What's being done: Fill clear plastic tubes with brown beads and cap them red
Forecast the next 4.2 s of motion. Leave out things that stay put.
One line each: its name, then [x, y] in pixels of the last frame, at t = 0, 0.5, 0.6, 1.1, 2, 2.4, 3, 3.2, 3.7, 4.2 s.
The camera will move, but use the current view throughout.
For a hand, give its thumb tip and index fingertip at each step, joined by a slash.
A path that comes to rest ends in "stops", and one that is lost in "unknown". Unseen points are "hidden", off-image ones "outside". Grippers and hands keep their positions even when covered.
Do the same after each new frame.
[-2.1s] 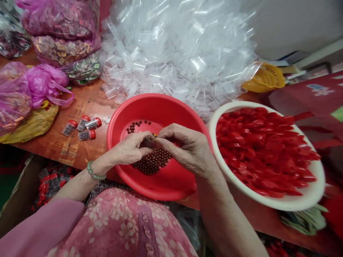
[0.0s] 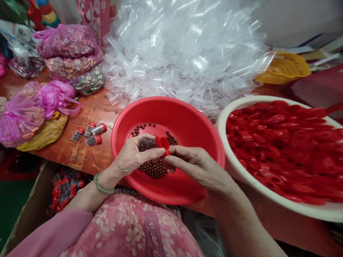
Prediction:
clear plastic tube: [147, 144] [139, 146] [138, 144] [137, 144] [143, 149] [146, 152] [148, 149] stops
red plastic cap: [163, 146] [160, 148] [161, 147] [159, 149] [156, 148] [167, 136] [157, 138] [159, 134] [155, 135] [156, 136]
left hand: [170, 154]/[162, 145] [160, 148]/[152, 148] [157, 145]/[150, 149] [152, 139]/[147, 153] [158, 154]/[156, 157] [142, 164]/[161, 152] [152, 152]/[159, 154] [154, 151]/[163, 143] [156, 151]/[159, 147] [156, 152]/[160, 151]
right hand: [163, 157]/[165, 166] [163, 158]/[157, 149] [168, 157]/[159, 143] [166, 161]/[166, 154] [155, 156]/[160, 147] [165, 139]/[173, 134] [156, 143]/[161, 137] [157, 139]/[164, 132] [154, 139]/[160, 133] [155, 141]/[161, 137]

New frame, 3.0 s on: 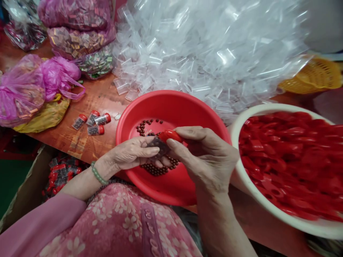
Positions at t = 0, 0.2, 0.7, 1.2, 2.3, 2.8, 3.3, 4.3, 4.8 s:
clear plastic tube: [158, 146] [155, 143] [150, 141] [151, 141] [151, 142] [151, 142] [148, 135] [142, 160] hidden
red plastic cap: [170, 136] [172, 132] [166, 132] [165, 133] [166, 132] [162, 135] [156, 129] hidden hidden
left hand: [165, 152]/[169, 153] [166, 150]/[175, 142] [167, 150]/[169, 146] [165, 150]/[169, 150] [162, 158]/[166, 153] [163, 155]/[163, 154] [163, 144]/[160, 145] unknown
right hand: [168, 142]/[175, 135] [170, 138]/[180, 131] [166, 137]/[174, 130] [166, 138]/[174, 135] [168, 137]/[178, 135] [164, 143]/[169, 137] [142, 154]/[158, 126] [145, 163]/[146, 140] [157, 151]/[153, 143]

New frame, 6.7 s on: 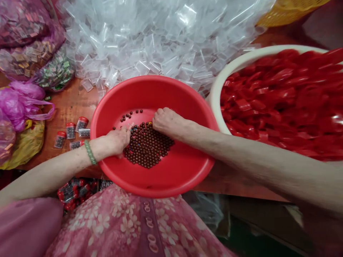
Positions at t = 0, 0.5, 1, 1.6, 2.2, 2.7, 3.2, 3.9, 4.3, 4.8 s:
clear plastic tube: [132, 131] [133, 131] [136, 132] [139, 135] [142, 143] [130, 136] [123, 130] [122, 133] [114, 135] [123, 143]
red plastic cap: hidden hidden hidden hidden hidden hidden hidden [139, 140] [129, 140] [143, 142]
brown beads: [148, 146] [146, 147] [144, 149] [144, 156] stops
left hand: [120, 155]/[130, 133] [133, 156]/[138, 153] [134, 140]/[138, 133] [149, 141]/[152, 127] [151, 150]/[152, 141] [140, 145]/[140, 134] [134, 141]/[136, 124] [140, 139]/[134, 127] [133, 135]/[127, 128] [141, 145]/[142, 140]

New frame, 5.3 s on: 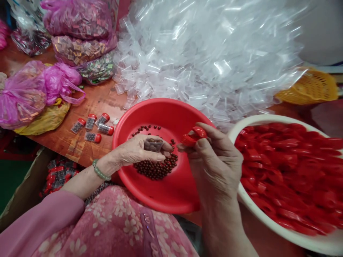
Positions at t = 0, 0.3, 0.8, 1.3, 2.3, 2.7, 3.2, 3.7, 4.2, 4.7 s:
clear plastic tube: [153, 145] [155, 149] [157, 153] [162, 149] [156, 143] [156, 142] [156, 141] [157, 138] [157, 140] [154, 137]
red plastic cap: [193, 136] [167, 139] [172, 144] [178, 137] [187, 133] [174, 132] [166, 125] [165, 126] [164, 130] [160, 128]
left hand: [171, 161]/[171, 151] [174, 164]/[168, 160] [168, 170]/[170, 160] [165, 165]/[175, 155] [162, 151]/[165, 150] [160, 145]/[165, 146] [159, 136]/[165, 142] [164, 138]/[165, 145] [164, 138]/[164, 144] [163, 136]/[163, 141]
right hand: [194, 138]/[197, 126] [168, 144]/[167, 134] [169, 150]/[168, 145] [180, 136]/[181, 132] [186, 139]/[185, 133] [174, 136]/[174, 129] [169, 125]/[171, 122] [167, 126]/[169, 125] [165, 129]/[167, 129] [145, 150]/[159, 124]

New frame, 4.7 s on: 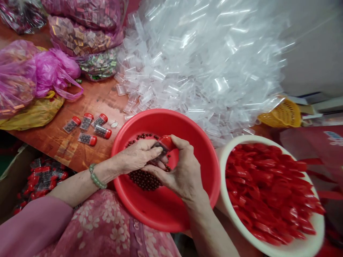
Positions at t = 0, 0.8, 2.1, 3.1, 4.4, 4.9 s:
clear plastic tube: [159, 149] [161, 151] hidden hidden [85, 131] [85, 131]
red plastic cap: [166, 141] [170, 140] hidden hidden [95, 130] [95, 130]
brown beads: [147, 178] [147, 178] [147, 178] [141, 165] [180, 176] [158, 174]
left hand: [170, 150]/[167, 155] [149, 124]/[157, 139] [96, 117]/[99, 130] unknown
right hand: [147, 161]/[167, 137] [158, 152]/[178, 133] [153, 154]/[156, 144] [141, 175]/[132, 172] [213, 139]/[171, 148] unknown

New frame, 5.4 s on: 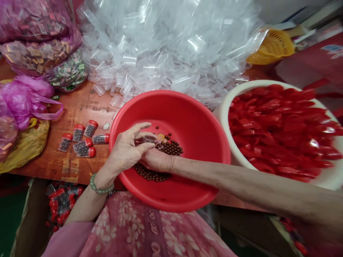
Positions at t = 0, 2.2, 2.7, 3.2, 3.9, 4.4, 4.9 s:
clear plastic tube: [147, 138] [173, 158] [167, 152] [161, 146] [155, 151] [152, 149] [153, 151]
red plastic cap: hidden hidden hidden hidden [183, 145] [175, 151] [166, 153]
left hand: [152, 146]/[153, 126] [186, 171]/[185, 159] [184, 160]/[179, 152] [180, 156]/[174, 151] [175, 157]/[166, 149] [179, 155]/[167, 154] [170, 163]/[169, 153]
right hand: [136, 159]/[133, 160] [244, 137]/[238, 129] [237, 150]/[235, 148] unknown

